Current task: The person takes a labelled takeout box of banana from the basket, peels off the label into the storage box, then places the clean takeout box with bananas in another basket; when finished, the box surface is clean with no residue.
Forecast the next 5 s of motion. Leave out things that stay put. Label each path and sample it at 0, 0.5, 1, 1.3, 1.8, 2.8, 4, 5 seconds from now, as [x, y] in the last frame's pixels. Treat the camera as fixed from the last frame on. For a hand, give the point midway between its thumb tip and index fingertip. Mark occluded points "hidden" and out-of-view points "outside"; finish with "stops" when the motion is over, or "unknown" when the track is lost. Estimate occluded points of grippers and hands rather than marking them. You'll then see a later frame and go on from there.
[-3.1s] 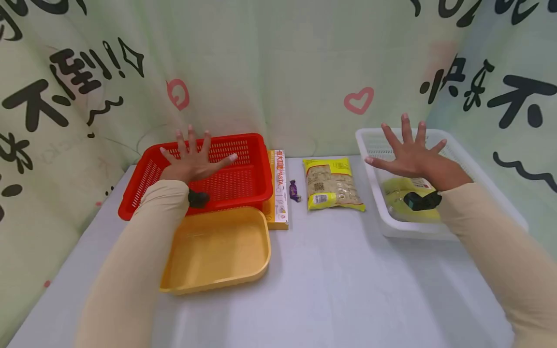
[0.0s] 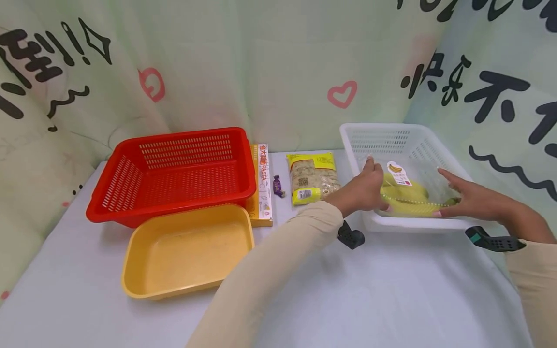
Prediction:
clear plastic box of bananas: [413, 189] [414, 189] [413, 187] [418, 180] [424, 164] [362, 165] [307, 216] [312, 241]
white banana label sticker: [399, 173] [398, 173] [400, 172] [405, 163] [409, 145] [346, 147] [288, 200] [295, 226]
left hand: [390, 185] [390, 185] [393, 183] [396, 176] [395, 165] [330, 169] [273, 220] [282, 239]
right hand: [437, 190] [439, 193] [446, 190] [460, 182] [471, 165] [412, 169] [354, 216] [360, 232]

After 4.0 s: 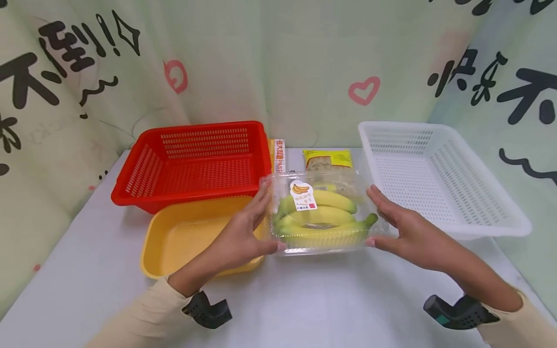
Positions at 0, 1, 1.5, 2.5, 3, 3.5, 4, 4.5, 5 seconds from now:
clear plastic box of bananas: [322, 212] [325, 237] [330, 235] stops
white banana label sticker: [303, 195] [309, 222] [309, 223] [309, 223] [310, 226] [311, 226] [313, 225] stops
left hand: [287, 214] [295, 234] [301, 232] unknown
right hand: [370, 215] [376, 233] [348, 219] [311, 207] [310, 210] [311, 212] [315, 210] stops

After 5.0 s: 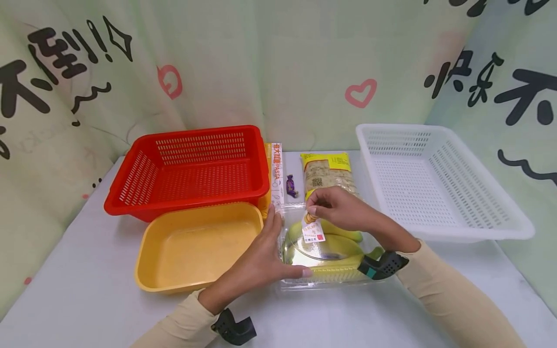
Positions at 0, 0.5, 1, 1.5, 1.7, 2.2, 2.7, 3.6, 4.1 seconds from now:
white banana label sticker: [312, 228] [314, 226] [313, 225] [314, 224] [314, 224] [316, 223] [346, 179] [294, 197] [274, 205]
left hand: [303, 236] [302, 235] [302, 236] [302, 235] [302, 235] [302, 233] [301, 234] [297, 225] [262, 226]
right hand: [315, 211] [317, 208] [318, 208] [320, 207] [321, 208] [324, 210] [345, 178] [310, 189] [285, 195]

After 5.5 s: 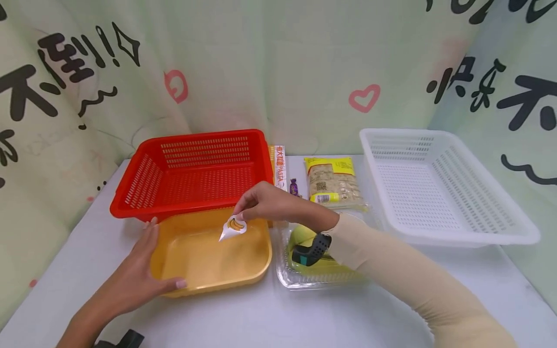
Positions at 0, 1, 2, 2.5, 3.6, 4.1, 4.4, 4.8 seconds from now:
white banana label sticker: [233, 227] [230, 248] [233, 250] stops
left hand: [184, 248] [181, 252] [181, 253] [180, 253] [255, 243] [278, 243] [283, 240] [292, 239]
right hand: [246, 217] [241, 238] [252, 236] [252, 222] [313, 220] [336, 224] [347, 225] [363, 233]

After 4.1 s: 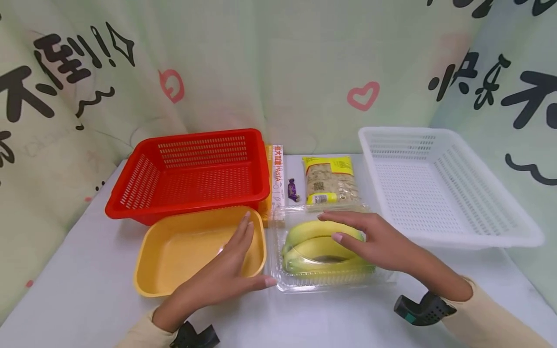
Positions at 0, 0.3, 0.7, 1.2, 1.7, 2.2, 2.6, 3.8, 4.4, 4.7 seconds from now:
clear plastic box of bananas: [327, 247] [327, 247] [327, 247] [328, 247] [328, 246] [329, 246] [327, 245] [326, 226] [302, 197] [284, 185]
left hand: [272, 245] [277, 241] [286, 241] [295, 250] [294, 248] [294, 250] [291, 248] [286, 229] [265, 200] [247, 189]
right hand: [331, 226] [342, 227] [359, 235] [367, 240] [371, 242] [373, 241] [374, 241] [376, 223] [354, 196] [334, 182]

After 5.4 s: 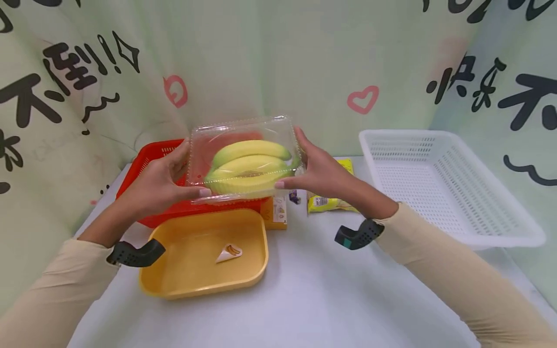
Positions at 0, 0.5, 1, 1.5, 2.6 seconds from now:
clear plastic box of bananas: [245, 159] [222, 154] [210, 164] [209, 171] [209, 183]
left hand: [215, 164] [195, 157] [186, 164] [190, 170] [185, 183]
right hand: [289, 154] [265, 149] [248, 158] [248, 164] [249, 175]

